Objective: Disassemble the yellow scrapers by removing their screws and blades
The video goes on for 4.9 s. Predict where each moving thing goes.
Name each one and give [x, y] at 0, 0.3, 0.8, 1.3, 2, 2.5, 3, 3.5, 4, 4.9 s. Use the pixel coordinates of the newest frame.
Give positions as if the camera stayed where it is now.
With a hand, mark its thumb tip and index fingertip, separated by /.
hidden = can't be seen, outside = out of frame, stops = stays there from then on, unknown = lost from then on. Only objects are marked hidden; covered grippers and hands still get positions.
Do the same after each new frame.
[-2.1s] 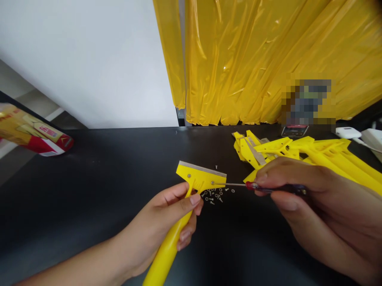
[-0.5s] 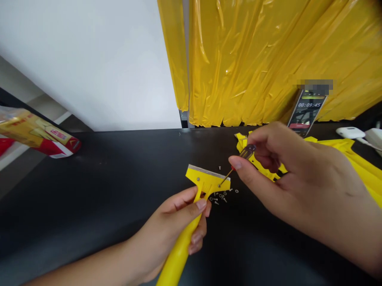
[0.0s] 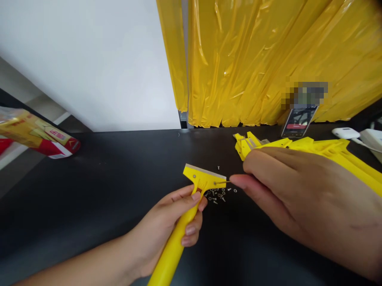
small screwdriver with clear purple handle: [228, 182] [234, 183] [249, 171] [244, 167] [248, 171] [239, 173] [248, 169] [237, 172] [238, 176] [240, 179]
yellow scraper handle: [181, 230] [182, 230] [183, 226] [182, 226] [181, 227] [182, 229] [184, 229] [186, 231] [188, 235] [186, 237]
yellow clamp plate: [205, 178] [209, 181] [208, 177] [210, 178] [210, 179] [210, 180] [213, 181] [217, 184] [219, 188] [223, 194]
metal scraper blade: [206, 170] [211, 173] [210, 170] [211, 170] [212, 171] [212, 172] [216, 173] [220, 175] [223, 179] [227, 187]
left hand: [204, 192]/[202, 207] [205, 194]/[204, 207] [201, 187]/[203, 213] [202, 187]/[196, 213] [203, 189]/[197, 215] [204, 189]/[198, 215] [207, 203]/[202, 200] [208, 204]/[205, 204] [212, 206]/[208, 211] [215, 210]/[213, 215]
right hand: [237, 177]/[260, 193] [247, 174]/[247, 183] [245, 170]/[238, 168] [244, 171]/[228, 166] [240, 168]/[224, 159] [242, 176]/[229, 167] [252, 167]/[239, 160] [246, 168]/[234, 168] [240, 174]/[228, 172] [244, 180]/[230, 165]

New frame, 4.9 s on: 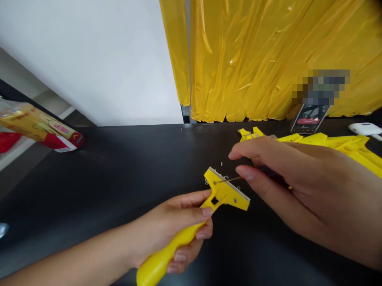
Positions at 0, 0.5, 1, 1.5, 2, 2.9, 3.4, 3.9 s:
small screwdriver with clear purple handle: [245, 176] [250, 174] [242, 167] [240, 175] [243, 177] [242, 186] [293, 161] hidden
yellow scraper handle: [186, 234] [186, 233] [187, 233] [184, 230] [185, 231] [193, 195] [188, 187] [178, 186]
yellow clamp plate: [226, 191] [225, 190] [226, 190] [222, 187] [224, 188] [215, 183] [251, 152] [249, 146]
metal scraper blade: [230, 184] [229, 182] [230, 182] [226, 180] [227, 181] [222, 179] [260, 146] [254, 141]
left hand: [216, 207]/[214, 212] [216, 206]/[210, 213] [216, 207]/[212, 211] [214, 202]/[210, 209] [214, 203]/[211, 208] [197, 202]/[207, 186] [192, 195]/[201, 172] [189, 171]/[191, 165]
right hand: [249, 178]/[234, 161] [248, 175]/[231, 154] [246, 172]/[231, 150] [255, 177]/[227, 149] [245, 170]/[232, 144] [218, 196]/[232, 201] [263, 166]/[266, 170] [258, 154]/[266, 160]

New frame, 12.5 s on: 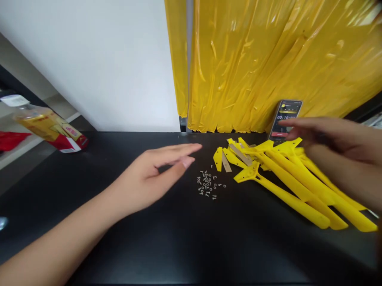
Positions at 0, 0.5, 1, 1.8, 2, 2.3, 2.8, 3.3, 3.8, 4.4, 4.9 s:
small screwdriver with clear purple handle: [257, 216] [261, 197] [263, 208] [274, 209] stops
yellow scraper handle: [283, 195] [283, 195] [283, 195] [291, 186] [269, 191] [205, 206] [183, 183] [195, 185] [193, 190] [190, 206] [188, 208]
metal scraper blade: [226, 162] [226, 162] [226, 162] [226, 162] [226, 162] [226, 162] [232, 165] [236, 169] [234, 170] [225, 191] [221, 200]
left hand: [199, 171]/[212, 158] [200, 186]/[214, 177] [203, 194]/[214, 194] [205, 196]/[216, 196] [212, 199]/[227, 193] [201, 171]/[210, 179] [190, 165]/[198, 181] [204, 181]/[206, 201] [202, 178]/[205, 197] [218, 200]/[225, 203] [221, 207]/[221, 217]

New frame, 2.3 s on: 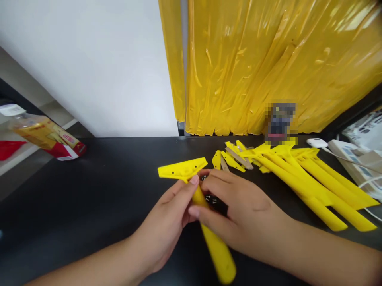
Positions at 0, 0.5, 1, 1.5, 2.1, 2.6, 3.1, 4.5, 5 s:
yellow scraper handle: [203, 216] [181, 191] [193, 193] [191, 199] [188, 217] [186, 219] [184, 229] [182, 212] [181, 211]
yellow clamp plate: [217, 160] [217, 160] [217, 160] [217, 160] [217, 160] [217, 160] [217, 160] [217, 160] [217, 168]
metal scraper blade: [224, 164] [229, 168] [234, 172] [232, 173] [224, 196] [220, 205] [217, 206] [204, 192] [206, 193]
left hand: [199, 176]/[208, 184] [188, 170]/[196, 187] [203, 186]/[205, 207] [200, 183]/[204, 202] [217, 205]/[225, 208] [221, 212]/[220, 222] [218, 212]/[219, 225] [204, 189]/[204, 209] [205, 189]/[205, 210]
right hand: [199, 203]/[205, 202] [239, 191]/[232, 185] [246, 178]/[242, 176] [244, 175]/[241, 177] [226, 200]/[226, 205] [222, 208]/[218, 206] [218, 209]/[217, 208] [228, 170]/[216, 162] [222, 166]/[215, 164]

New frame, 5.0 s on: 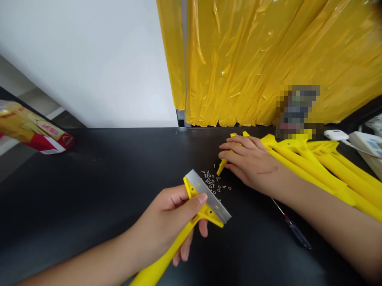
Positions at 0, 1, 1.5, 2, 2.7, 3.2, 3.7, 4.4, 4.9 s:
yellow scraper handle: [177, 242] [175, 247] [173, 249] [173, 252] [175, 255] [177, 254] [173, 240] [173, 234] [172, 237]
yellow clamp plate: [223, 164] [207, 197] [205, 190] [204, 190] [203, 198] [203, 197] [196, 185] stops
metal scraper blade: [209, 195] [207, 192] [205, 194] [204, 194] [207, 188] [207, 186] [200, 177] stops
left hand: [209, 191]/[208, 214] [210, 199]/[205, 222] [206, 198]/[207, 207] [210, 200]/[209, 206] [209, 197]/[211, 207] [210, 197]/[209, 208] [203, 184]/[201, 198] [198, 180]/[198, 194] [200, 183]/[200, 196]
right hand: [228, 162]/[219, 159] [224, 201]/[221, 190] [222, 199]/[214, 190] [220, 200]/[211, 192] [217, 203]/[201, 188] [216, 201]/[205, 187] [235, 189]/[230, 183] [235, 190]/[234, 195] [238, 187]/[234, 194]

